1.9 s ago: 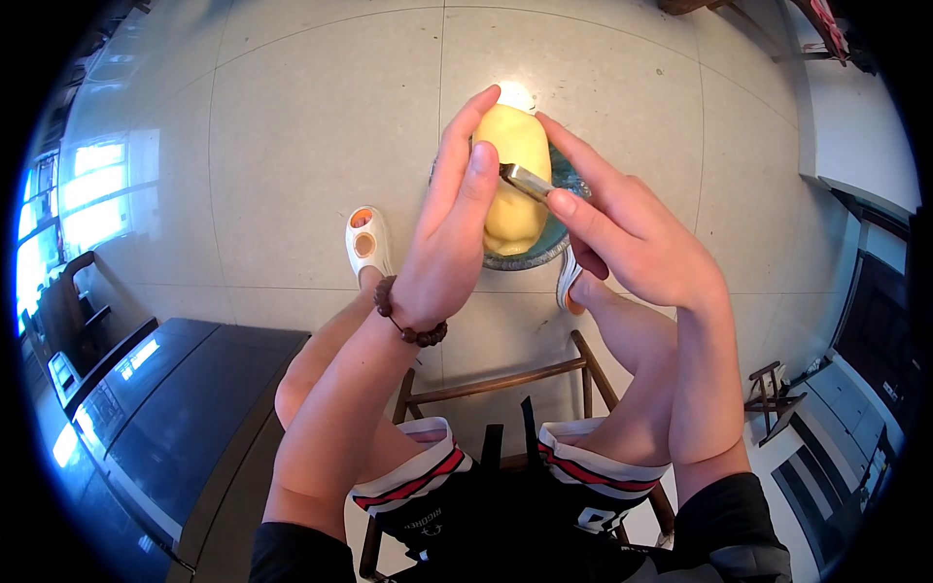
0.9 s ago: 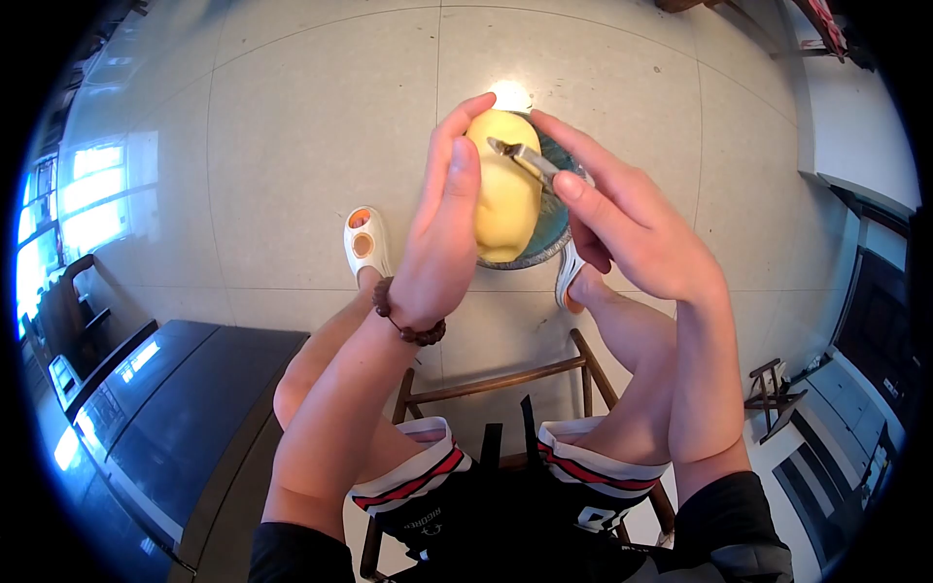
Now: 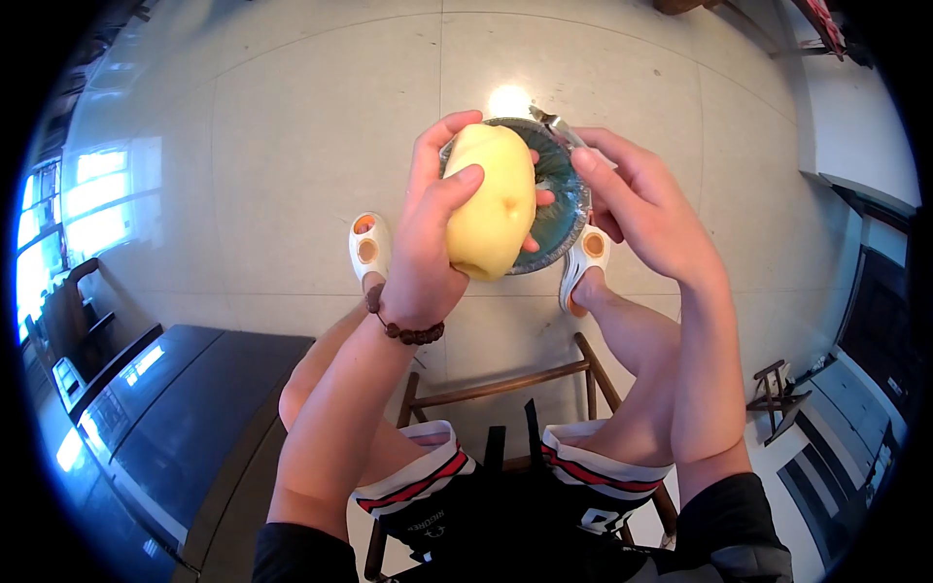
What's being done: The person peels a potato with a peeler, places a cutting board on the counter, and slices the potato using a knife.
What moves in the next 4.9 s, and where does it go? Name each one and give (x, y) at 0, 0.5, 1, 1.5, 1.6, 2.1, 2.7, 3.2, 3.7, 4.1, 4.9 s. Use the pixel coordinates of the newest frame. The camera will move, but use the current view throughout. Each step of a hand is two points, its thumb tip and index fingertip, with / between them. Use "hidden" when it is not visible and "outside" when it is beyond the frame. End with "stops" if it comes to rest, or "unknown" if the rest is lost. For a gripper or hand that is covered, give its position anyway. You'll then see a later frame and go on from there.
large peeled potato: (490, 200) (482, 195) (473, 187) (479, 166) (487, 170) (445, 171) (429, 157) (453, 155) (447, 143) (431, 140) (435, 145)
metal peeler: (566, 134) (565, 176) (556, 156) (587, 103) (591, 99) (557, 151) (548, 154) (541, 132) (567, 122) (545, 126) (551, 146)
left hand: (468, 160)/(479, 112) (464, 199)/(482, 106) (431, 154)/(481, 118) (504, 190)/(471, 106) (516, 205)/(476, 104) (402, 143)/(446, 116) (378, 131)/(439, 115) (410, 124)/(431, 102) (397, 116)/(428, 88) (384, 121)/(391, 84) (397, 132)/(378, 78)
right hand: (576, 158)/(555, 153) (567, 202)/(578, 200) (549, 180)/(566, 195) (545, 129)/(548, 144) (537, 134)/(540, 142) (551, 202)/(561, 198) (535, 164)/(549, 179) (497, 185)/(513, 178) (502, 180)/(508, 153) (492, 185)/(497, 161) (523, 186)/(506, 164)

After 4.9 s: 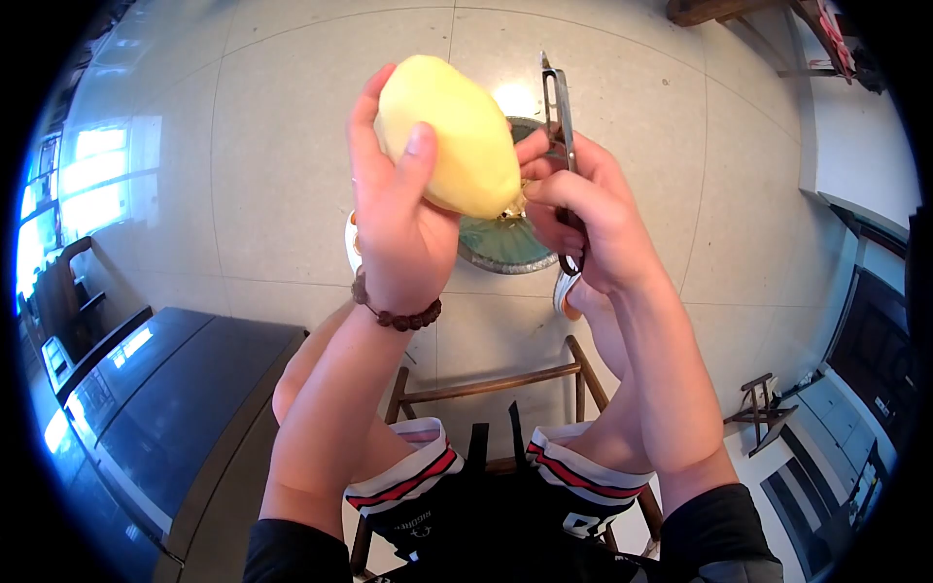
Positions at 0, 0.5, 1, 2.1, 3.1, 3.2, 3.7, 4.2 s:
large peeled potato: (449, 137) (446, 136) (442, 137) (429, 154) (482, 135) (477, 135) (481, 140) (475, 128)
metal peeler: (561, 146) (569, 138) (565, 126) (575, 131) (603, 117) (606, 118) (599, 120) (623, 118)
left hand: (414, 120)/(396, 67) (390, 118)/(393, 71) (423, 118)/(408, 79) (360, 120)/(458, 76) (419, 101)/(508, 91) (413, 102)/(507, 91) (428, 94)/(475, 79) (395, 94)/(492, 84)
right hand: (533, 183)/(516, 161) (506, 198)/(509, 144) (489, 205)/(502, 148) (519, 207)/(530, 188) (519, 183)/(540, 122) (527, 187)/(541, 121) (523, 193)/(530, 121) (527, 187)/(532, 108)

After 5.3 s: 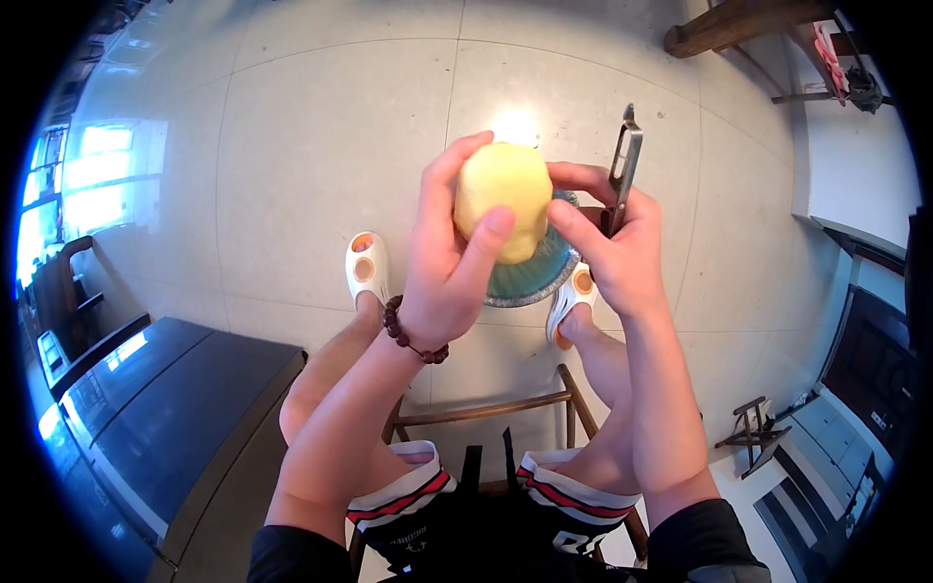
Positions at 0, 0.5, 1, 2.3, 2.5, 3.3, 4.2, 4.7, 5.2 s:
large peeled potato: (504, 197) (528, 208) (428, 200) hidden hidden hidden hidden hidden hidden
metal peeler: (622, 169) (624, 176) (535, 210) hidden hidden hidden hidden hidden hidden
left hand: (504, 209)/(477, 139) (535, 233)/(525, 165) (390, 156)/(434, 165) unknown
right hand: (541, 209)/(545, 172) (553, 221)/(553, 173) (535, 231)/(538, 232) unknown

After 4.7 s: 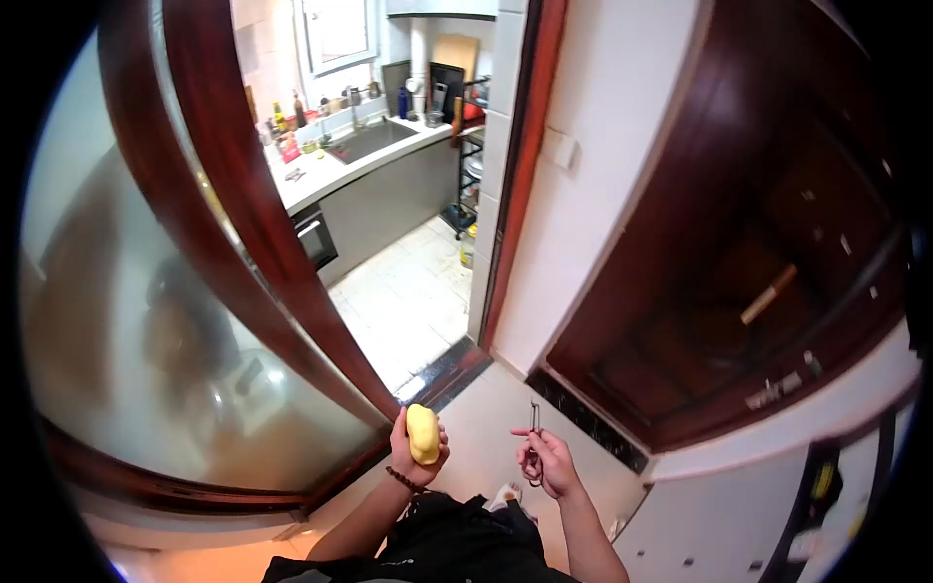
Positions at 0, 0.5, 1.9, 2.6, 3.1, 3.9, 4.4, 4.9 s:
large peeled potato: (423, 434) (418, 283) (319, 175) stops
metal peeler: (535, 436) (479, 232) (347, 132) (315, 152) (333, 126) (365, 117) (369, 118) (363, 125)
small peeled potato: hidden (319, 154) (319, 154) (319, 154) (329, 128) (351, 119) (353, 122) (356, 130)
left hand: (404, 410)/(434, 420) (398, 266)/(422, 267) (322, 167)/(314, 176) (321, 170)/(310, 176) (320, 131)/(326, 135) (354, 118)/(349, 118) (356, 120)/(352, 122) (351, 127)/(356, 128)
right hand: (532, 436)/(514, 436) (476, 231)/(464, 237) (344, 136)/(349, 136) (320, 156)/(318, 152) (330, 131)/(327, 126) (364, 117)/(366, 115) (366, 119)/(368, 118) (355, 126)/(355, 129)

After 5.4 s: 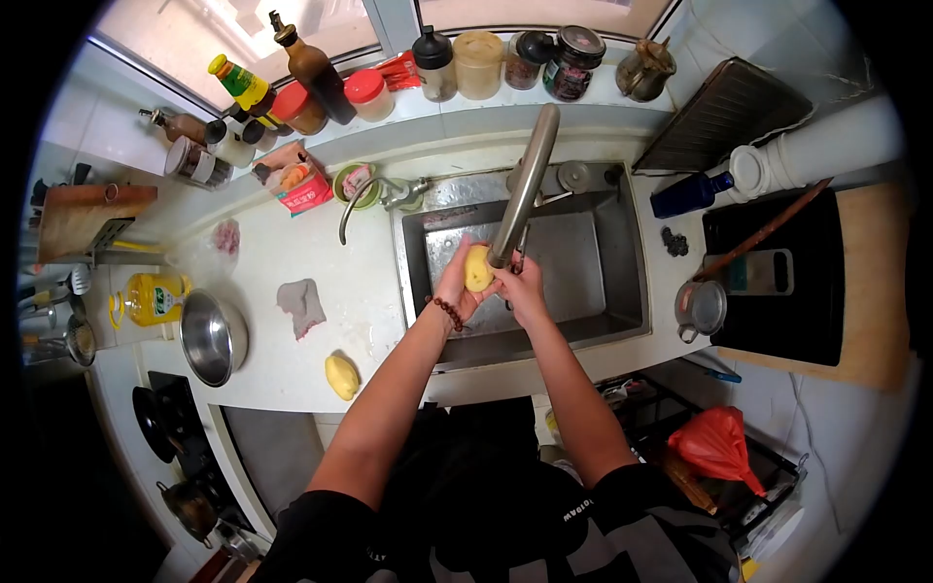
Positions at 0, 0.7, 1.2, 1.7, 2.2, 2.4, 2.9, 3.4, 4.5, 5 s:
metal peeler: (520, 255) (560, 219) (575, 235) (555, 289) (570, 311) (576, 343) (598, 379) (600, 377) (488, 310) (388, 281)
small peeled potato: (478, 268) (448, 272) (447, 271) (449, 346) (493, 374) (502, 401) (507, 427) (500, 437) (417, 364) (326, 376)
left hand: (464, 242)/(488, 246) (429, 251)/(452, 249) (464, 286)/(449, 234) (459, 352)/(473, 284) (480, 337)/(520, 315) (492, 368)/(533, 344) (494, 388)/(531, 375) (497, 399)/(528, 379) (424, 342)/(424, 339) (339, 369)/(323, 368)
right hand: (491, 262)/(490, 253) (566, 192)/(564, 195) (565, 227)/(565, 221) (554, 292)/(550, 283) (565, 331)/(546, 304) (523, 388)/(538, 346) (526, 412)/(529, 396) (528, 409)/(521, 391) (488, 323)/(495, 330) (395, 300)/(392, 293)

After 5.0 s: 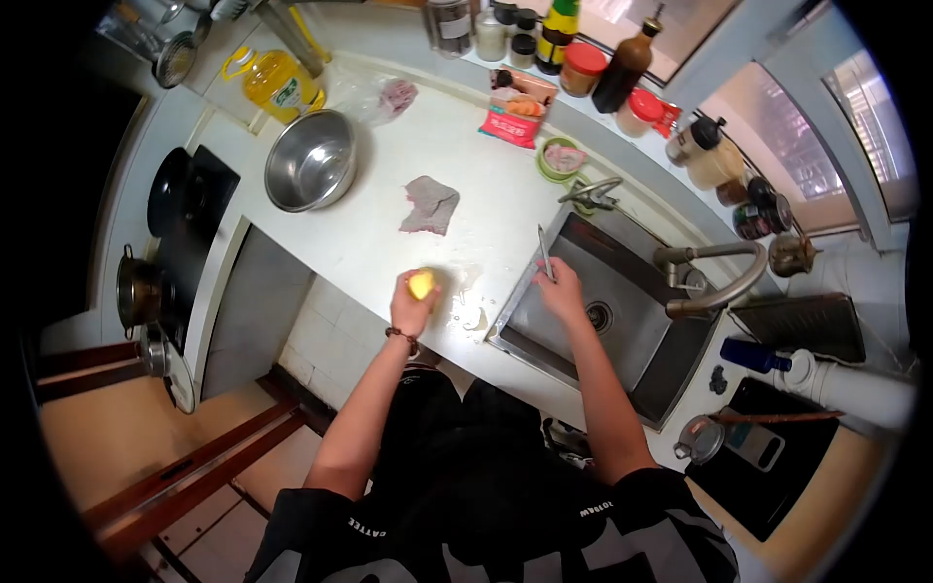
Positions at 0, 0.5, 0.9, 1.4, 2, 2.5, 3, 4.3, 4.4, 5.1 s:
metal peeler: (545, 254) (485, 261) (300, 224) (101, 112) hidden hidden hidden hidden hidden hidden
small peeled potato: (421, 284) (396, 273) (395, 277) (395, 277) (395, 277) (395, 277) (395, 277) (395, 277) (395, 277) hidden
stainless steel bowl: (311, 160) (311, 160) (311, 160) (311, 160) (311, 160) (311, 160) (303, 155) (200, 129) stops
wooden cutting board: outside outside outside outside outside outside outside outside outside (307, 180)
left hand: (436, 288)/(418, 274) (401, 273)/(389, 258) (274, 236)/(273, 219) (102, 112)/(103, 107) unknown
right hand: (540, 273)/(539, 265) (496, 283)/(495, 277) (311, 232)/(309, 224) (99, 102)/(100, 91) unknown

